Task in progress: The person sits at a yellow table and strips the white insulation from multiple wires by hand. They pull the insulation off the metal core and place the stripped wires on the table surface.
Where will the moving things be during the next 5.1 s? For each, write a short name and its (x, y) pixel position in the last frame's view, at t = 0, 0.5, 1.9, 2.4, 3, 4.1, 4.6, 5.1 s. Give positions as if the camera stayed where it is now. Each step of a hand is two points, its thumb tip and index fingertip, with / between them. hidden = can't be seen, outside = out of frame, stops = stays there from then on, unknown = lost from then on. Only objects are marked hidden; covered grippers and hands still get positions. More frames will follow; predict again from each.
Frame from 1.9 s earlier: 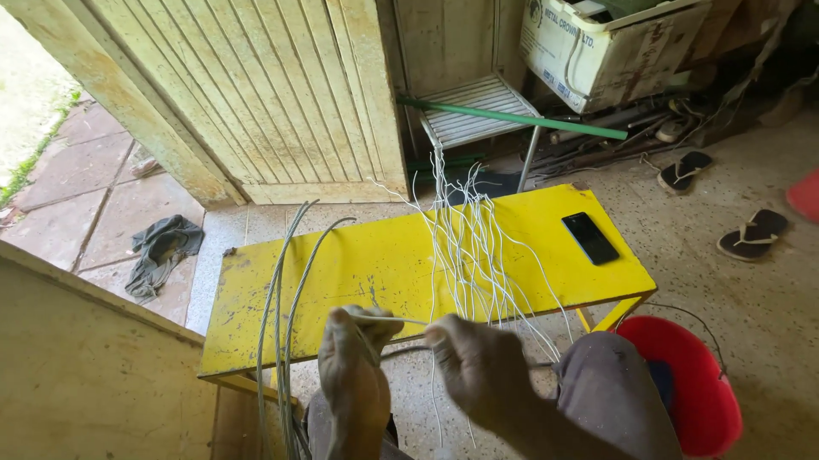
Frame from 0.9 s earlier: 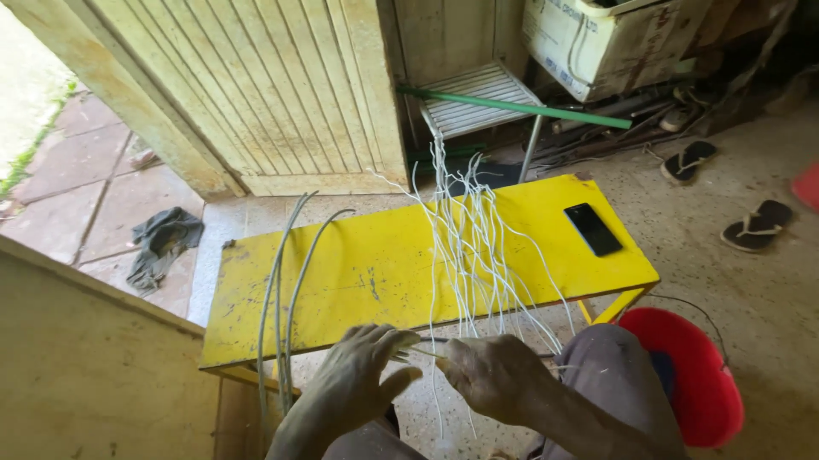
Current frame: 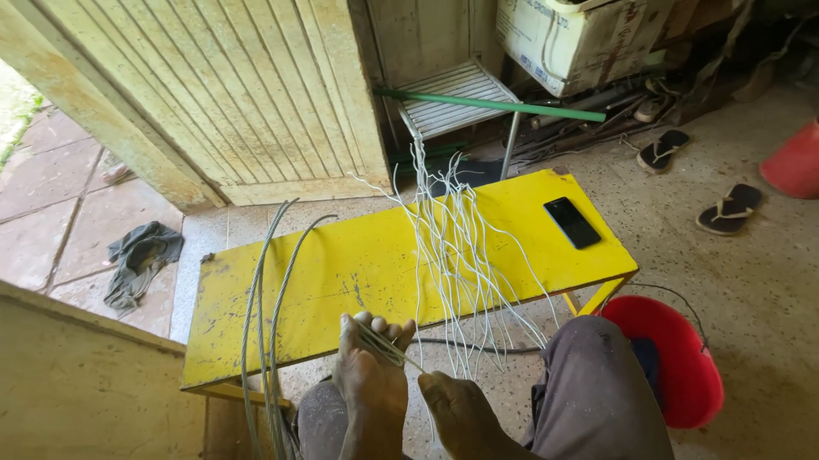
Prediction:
white wire: (381, 345) (405, 366) (396, 355) (412, 345) (396, 364) (402, 386) (421, 379) (445, 386)
left hand: (341, 320)/(366, 319) (413, 372)/(411, 351) (376, 335)/(370, 304) (411, 354)/(404, 348) (368, 334)/(414, 334) (388, 337)/(416, 367) (401, 343)/(430, 372) (437, 364)/(452, 364)
right hand: (422, 378)/(437, 407) (440, 370)/(469, 377) (456, 365)/(453, 385) (449, 330)/(455, 341) (437, 353)/(427, 373) (419, 458)/(411, 436) (434, 409)/(433, 405) (441, 380)/(440, 389)

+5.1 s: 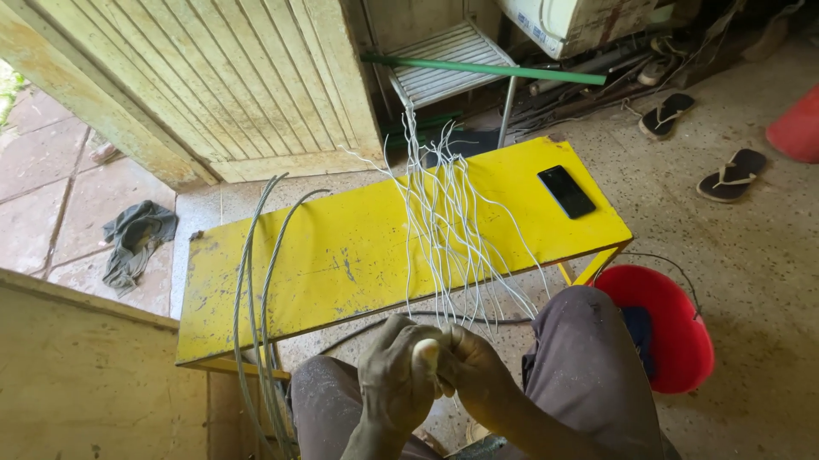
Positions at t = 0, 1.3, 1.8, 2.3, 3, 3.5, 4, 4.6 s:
white wire: (408, 266) (397, 265) (532, 250) (574, 309) (525, 349) (490, 353) (430, 340) (504, 317)
left hand: (425, 341)/(442, 341) (397, 343)/(414, 343) (405, 347)/(410, 339) (387, 315)/(388, 306) (391, 314)/(414, 323) (397, 313)/(416, 315) (366, 305)/(377, 301) (424, 373)/(430, 351)
right hand: (431, 357)/(431, 365) (533, 286)/(514, 286) (430, 327)/(427, 296) (453, 320)/(453, 306) (439, 329)/(443, 319) (436, 342)/(435, 325) (443, 351)/(439, 334) (476, 342)/(448, 330)

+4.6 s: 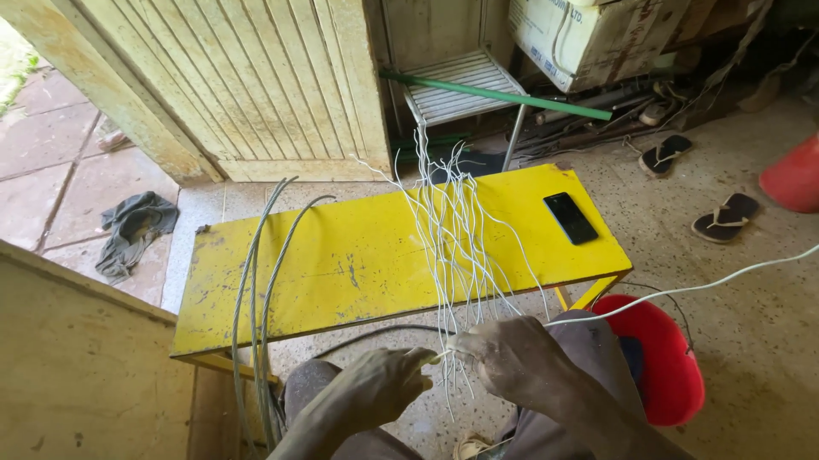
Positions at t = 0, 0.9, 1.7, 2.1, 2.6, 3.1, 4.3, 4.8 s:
white wire: (512, 332) (413, 325) (407, 324) (449, 338) (404, 314) (397, 341) (431, 354) (408, 332)
left hand: (428, 382)/(435, 360) (378, 300)/(398, 292) (359, 294)/(380, 292) (416, 357)/(410, 374) (359, 304)/(385, 305) (345, 316)/(403, 334) (405, 350)/(411, 372) (374, 305)/(403, 312)
right hand: (482, 355)/(454, 341) (436, 350)/(432, 326) (464, 347)/(467, 356) (467, 340)/(480, 333) (447, 343)/(436, 328) (421, 391)/(416, 374) (466, 353)/(472, 355) (441, 365)/(436, 355)

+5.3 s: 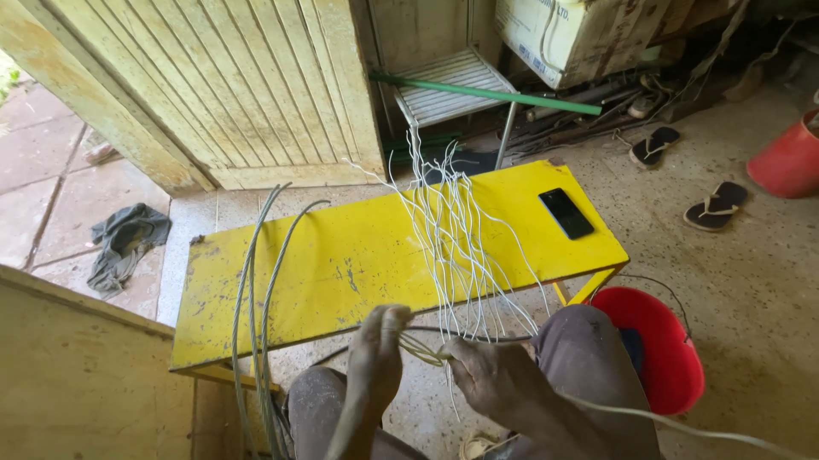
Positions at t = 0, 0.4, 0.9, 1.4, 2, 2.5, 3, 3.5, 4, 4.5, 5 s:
white wire: (420, 349) (434, 375) (439, 345) (413, 338) (420, 339) (417, 353) (391, 330) (357, 327) (400, 358) (390, 332) (374, 338)
left hand: (399, 316)/(413, 315) (448, 398)/(444, 376) (439, 350)/(438, 351) (384, 321)/(412, 320) (398, 331)/(397, 305) (421, 364)/(417, 361) (348, 302)/(375, 303) (324, 301)/(348, 304) (412, 371)/(399, 381) (365, 304)/(392, 308) (343, 314)/(363, 305)
right hand: (454, 364)/(447, 355) (454, 367)/(477, 359) (468, 340)/(458, 324) (458, 379)/(439, 350) (474, 366)/(444, 341) (454, 343)/(483, 338) (429, 371)/(423, 338) (444, 371)/(430, 344) (471, 347)/(458, 337) (434, 363)/(430, 387) (437, 383)/(452, 415)

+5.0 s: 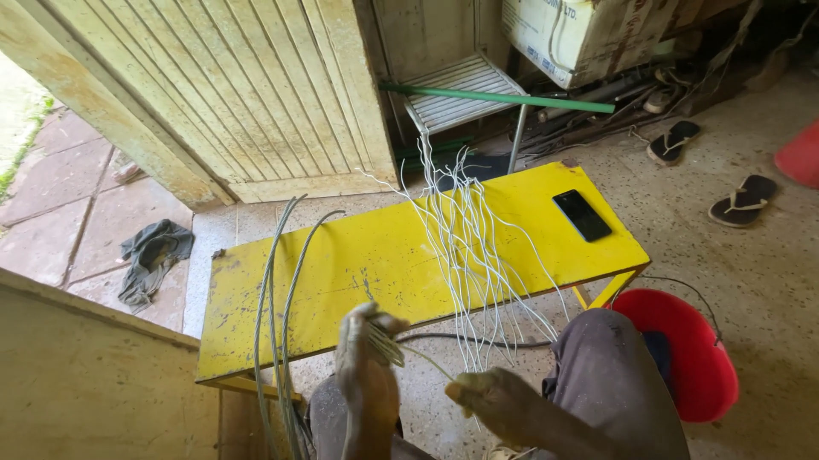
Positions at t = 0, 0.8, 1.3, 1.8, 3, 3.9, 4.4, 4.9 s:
white wire: (386, 344) (408, 337) (416, 345) (448, 368) (418, 367) (444, 408) (457, 391) (460, 389)
left hand: (355, 321)/(374, 311) (411, 341)/(417, 344) (383, 324)/(416, 325) (460, 391)/(453, 362) (383, 325)/(409, 336) (448, 376)/(446, 426) (457, 378)/(468, 414) (454, 371)/(453, 410)
right hand: (451, 387)/(468, 419) (476, 342)/(496, 372) (447, 365)/(455, 418) (453, 371)/(489, 387) (456, 370)/(451, 405) (468, 390)/(498, 384) (461, 373)/(480, 353) (473, 373)/(499, 365)

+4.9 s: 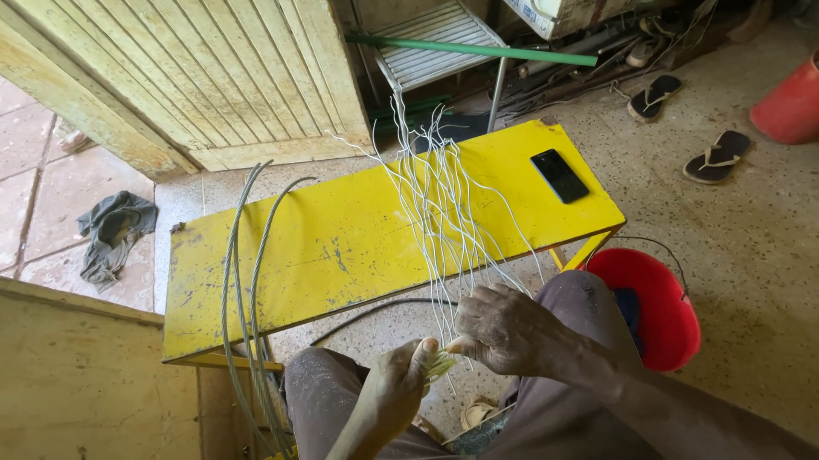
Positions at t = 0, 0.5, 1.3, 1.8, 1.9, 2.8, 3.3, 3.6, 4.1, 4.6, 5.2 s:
white wire: (438, 365) (431, 371) (423, 382) (430, 355) (432, 366) (421, 366) (432, 364) (455, 331) hidden hidden hidden
left hand: (431, 348)/(431, 385) (444, 371)/(442, 391) (446, 392)/(439, 401) (433, 353)/(459, 374) (436, 359)/(456, 380) (417, 375)/(430, 330) (425, 359)/(455, 327) (437, 332)/(445, 299) (443, 322)/(438, 313) (444, 332)/(439, 338) (427, 348)/(441, 354)
right hand: (451, 349)/(478, 339) (446, 359)/(471, 349) (443, 368)/(476, 360) (439, 343)/(467, 354) (444, 349)/(470, 364) (444, 364)/(419, 357) (440, 358)/(430, 352) (477, 318)/(464, 324) (696, 285)/(693, 277) (552, 255)/(548, 265) (472, 293)/(472, 293)

